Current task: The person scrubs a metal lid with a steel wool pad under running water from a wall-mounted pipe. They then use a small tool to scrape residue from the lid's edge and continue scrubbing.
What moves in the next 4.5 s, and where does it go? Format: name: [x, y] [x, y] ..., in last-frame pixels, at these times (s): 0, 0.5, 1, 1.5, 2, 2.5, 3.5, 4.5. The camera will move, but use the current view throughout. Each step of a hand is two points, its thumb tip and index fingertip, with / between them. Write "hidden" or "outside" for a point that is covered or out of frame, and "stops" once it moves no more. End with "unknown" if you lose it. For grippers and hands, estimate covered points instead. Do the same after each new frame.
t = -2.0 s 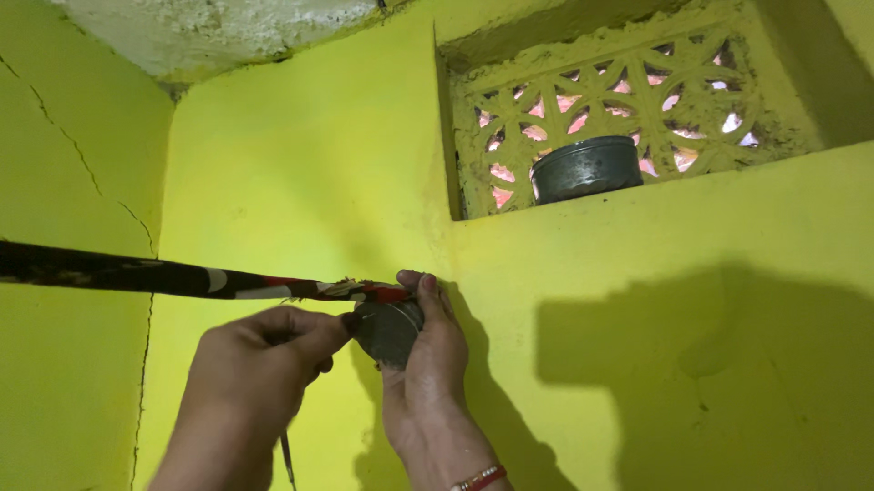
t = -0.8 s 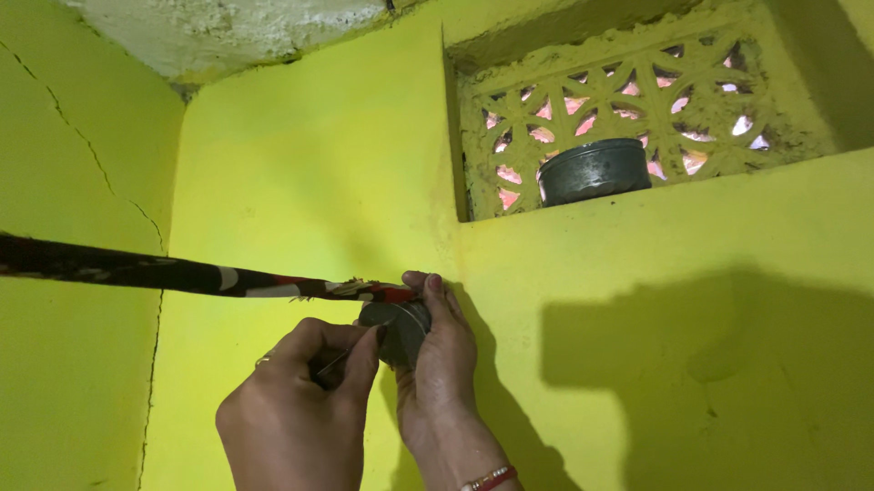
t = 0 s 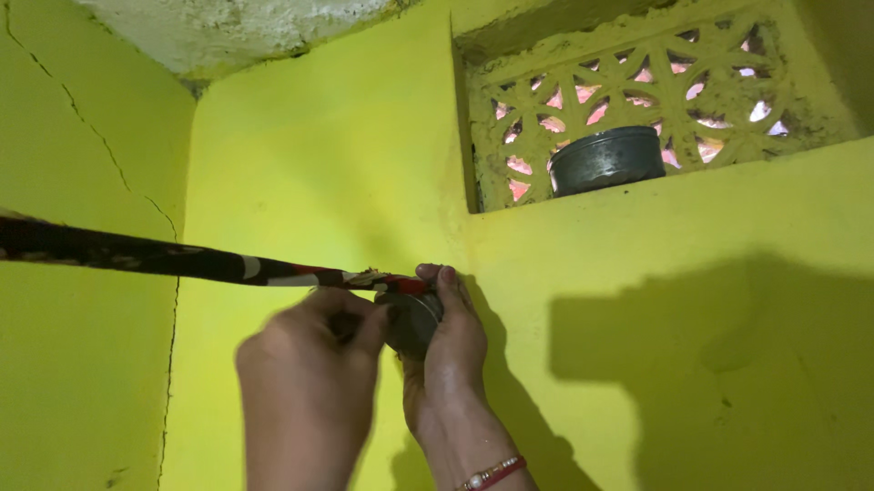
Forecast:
pointed metal compass tool: [344, 330] [324, 355] [346, 362] [338, 399] [330, 437] [331, 356] [366, 357] [324, 324]
left hand: [378, 311]/[363, 321] [388, 341]/[382, 355] [388, 337]/[366, 342] [391, 334]/[372, 334] [371, 328]/[371, 349] [377, 329]/[361, 337] [398, 336]/[380, 333] [399, 321]/[394, 333]

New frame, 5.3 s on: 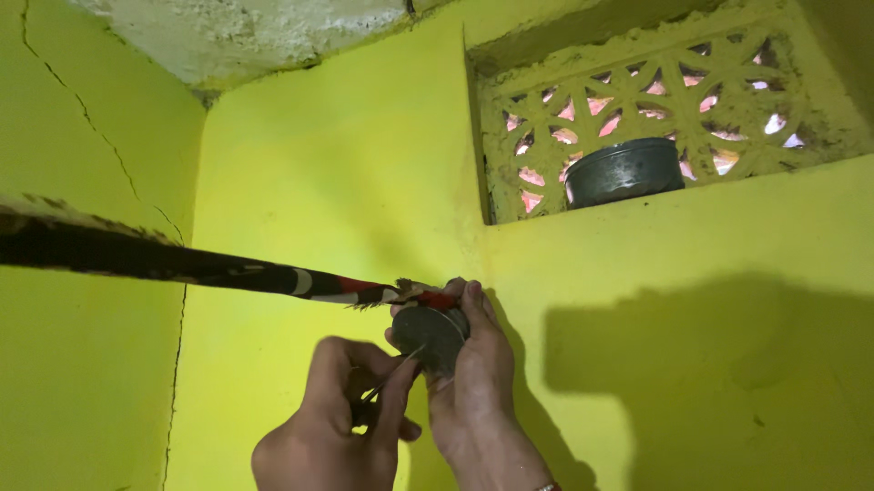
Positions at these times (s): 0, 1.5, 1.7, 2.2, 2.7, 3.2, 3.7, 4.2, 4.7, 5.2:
round metal shower head: [430, 338] [435, 342] [432, 337] [430, 336] [430, 329] [421, 334] [429, 329] [427, 327] [424, 323] [423, 321]
pointed metal compass tool: [371, 396] [346, 383] [352, 380] [352, 381] [389, 367] [333, 379] [357, 370] [363, 373] [396, 376] [412, 381]
left hand: [409, 371]/[380, 370] [405, 339]/[395, 334] [404, 338]/[401, 330] [403, 331]/[392, 323] [409, 323]/[398, 318] [388, 341]/[392, 366] [413, 339]/[394, 343] [415, 329]/[395, 341] [427, 332]/[410, 349] [433, 330]/[418, 344]
right hand: [482, 285]/[446, 295] [477, 285]/[442, 289] [461, 287]/[426, 296] [457, 282]/[422, 299] [456, 284]/[419, 298] [457, 281]/[421, 302] [459, 276]/[421, 297] [458, 275]/[424, 299] [460, 281]/[421, 304] [465, 293]/[430, 312]

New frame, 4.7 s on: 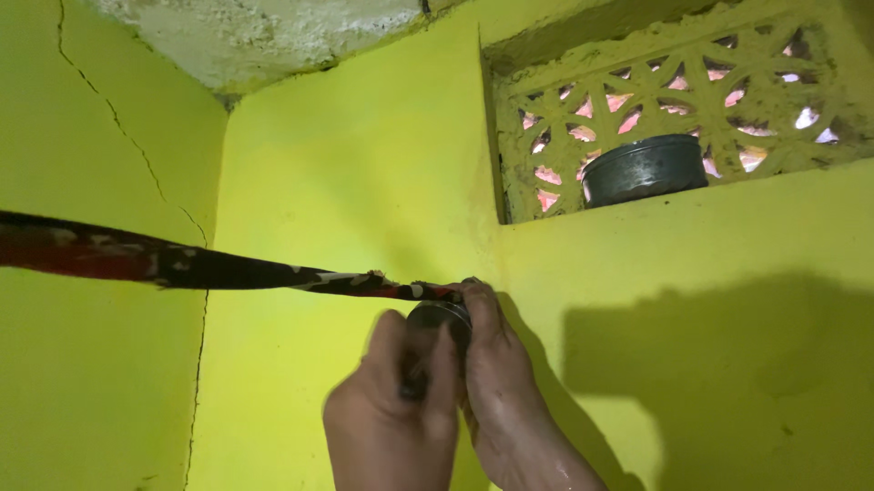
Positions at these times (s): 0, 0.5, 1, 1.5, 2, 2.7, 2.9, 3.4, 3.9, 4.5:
pointed metal compass tool: [412, 382] [428, 387] [345, 395] [347, 392] [365, 389] [345, 396] [367, 399] stops
left hand: [443, 338]/[426, 355] [449, 336]/[434, 350] [393, 347]/[390, 387] [397, 336]/[395, 360] [400, 342]/[394, 365] [395, 341]/[393, 369] [412, 346]/[407, 375] [401, 346]/[402, 367] [406, 340]/[405, 358] [410, 342]/[408, 364]
right hand: [475, 287]/[437, 309] [480, 299]/[445, 317] [480, 287]/[445, 306] [480, 288]/[440, 304] [482, 291]/[449, 300] [484, 288]/[449, 300] [482, 286]/[449, 295] [477, 288]/[445, 305] stops

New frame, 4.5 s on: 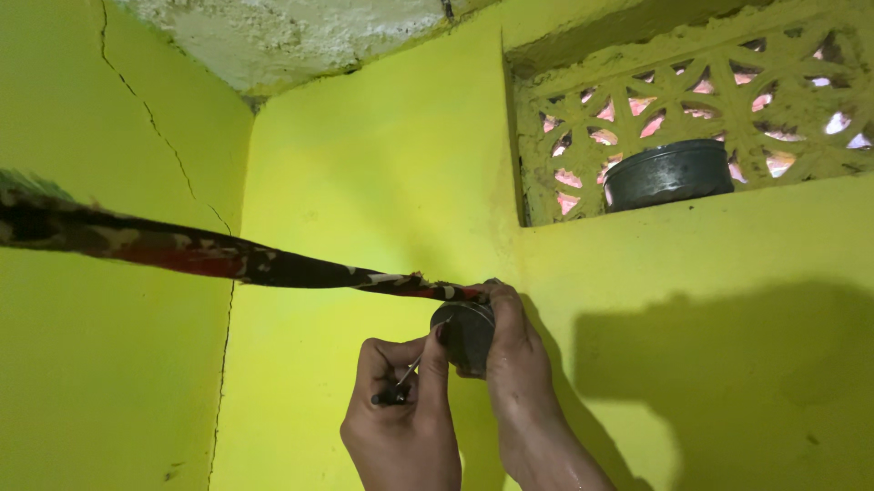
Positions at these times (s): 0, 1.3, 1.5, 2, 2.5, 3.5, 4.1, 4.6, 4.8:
round metal shower head: [464, 337] [469, 337] [463, 338] [477, 334] [481, 328] [477, 339] [474, 341] [483, 344] [480, 347]
pointed metal compass tool: [397, 389] [396, 358] [366, 356] [396, 345] [409, 351] [393, 413] [379, 383] [408, 361] [416, 345]
left hand: [436, 337]/[433, 359] [438, 314]/[432, 348] [423, 311]/[420, 339] [447, 305]/[439, 331] [445, 313]/[433, 350] [433, 356]/[435, 382] [409, 331]/[418, 325] [457, 311]/[444, 336] [473, 319]/[451, 337]
right hand: [500, 285]/[466, 306] [501, 288]/[465, 306] [497, 291]/[464, 306] [506, 299]/[469, 307] [507, 294]/[466, 297] [485, 278]/[453, 306] [512, 301]/[469, 321] [513, 313]/[479, 325] [508, 327]/[474, 333]

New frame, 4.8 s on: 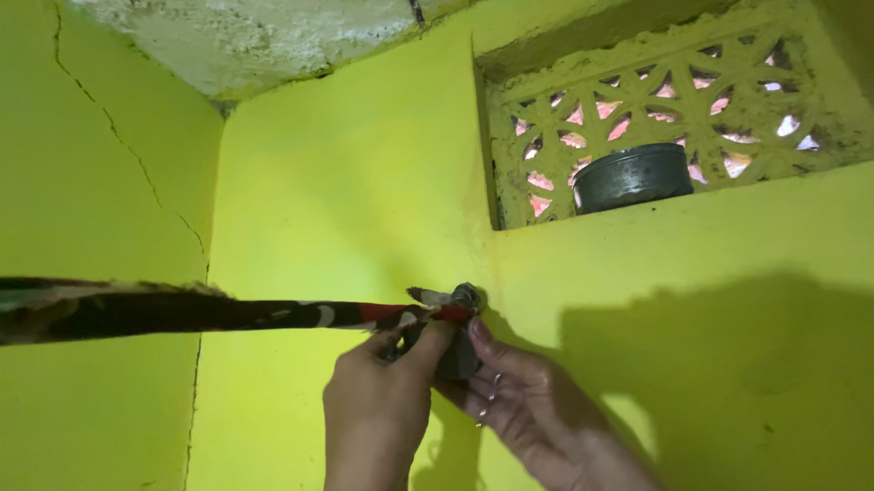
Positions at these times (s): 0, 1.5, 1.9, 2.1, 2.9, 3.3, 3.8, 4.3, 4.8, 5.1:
round metal shower head: [455, 349] [445, 337] [445, 335] [442, 334] [429, 330] [448, 329] [426, 331] [437, 326] [437, 336] [436, 335]
pointed metal compass tool: [392, 349] [410, 344] [399, 336] [403, 334] [394, 315] [390, 307] [409, 349] [431, 395] [454, 446] [425, 406]
black and red patterned cloth strip: [294, 315] [279, 275] [291, 150] [267, 199] [273, 175] [276, 168] [271, 177] [280, 172] [280, 179] [280, 179]
left hand: [447, 322]/[427, 340] [492, 335]/[416, 329] [480, 325]/[417, 324] [499, 327]/[413, 317] [449, 287]/[445, 313] [478, 351]/[429, 300] [446, 302]/[423, 339] [469, 301]/[416, 310] [452, 289]/[450, 322] [465, 295]/[439, 336]
right hand: [482, 329]/[449, 335] [474, 291]/[469, 288] [462, 262]/[461, 266] [457, 268]/[456, 273] [455, 263]/[453, 274] stops

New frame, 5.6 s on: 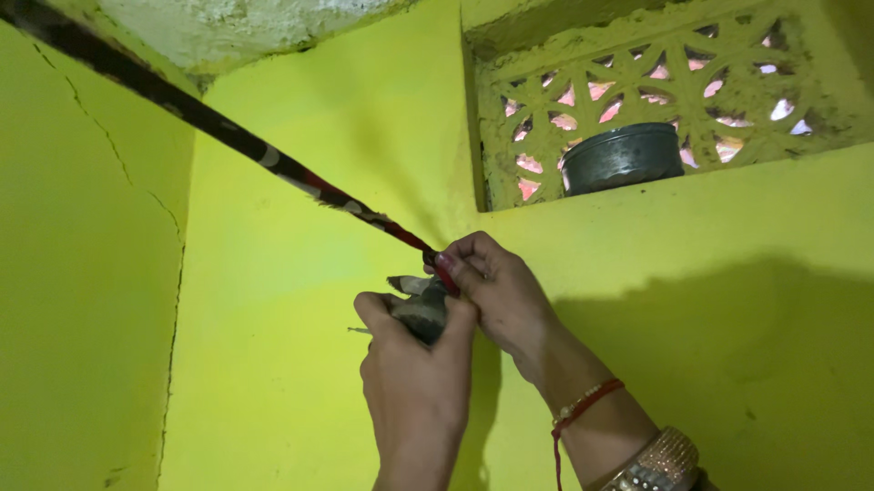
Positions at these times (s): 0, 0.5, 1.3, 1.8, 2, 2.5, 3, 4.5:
pointed metal compass tool: [362, 330] hidden hidden hidden hidden hidden hidden [360, 287]
black and red patterned cloth strip: [266, 155] [250, 151] [247, 145] [247, 147] [252, 145] [266, 143] [258, 153] [266, 133]
left hand: [460, 294]/[396, 306] [433, 277]/[412, 313] [434, 289]/[408, 309] [423, 276]/[433, 320] [436, 282]/[422, 321] [454, 288]/[395, 307] [452, 292]/[396, 308] [448, 281]/[402, 282]

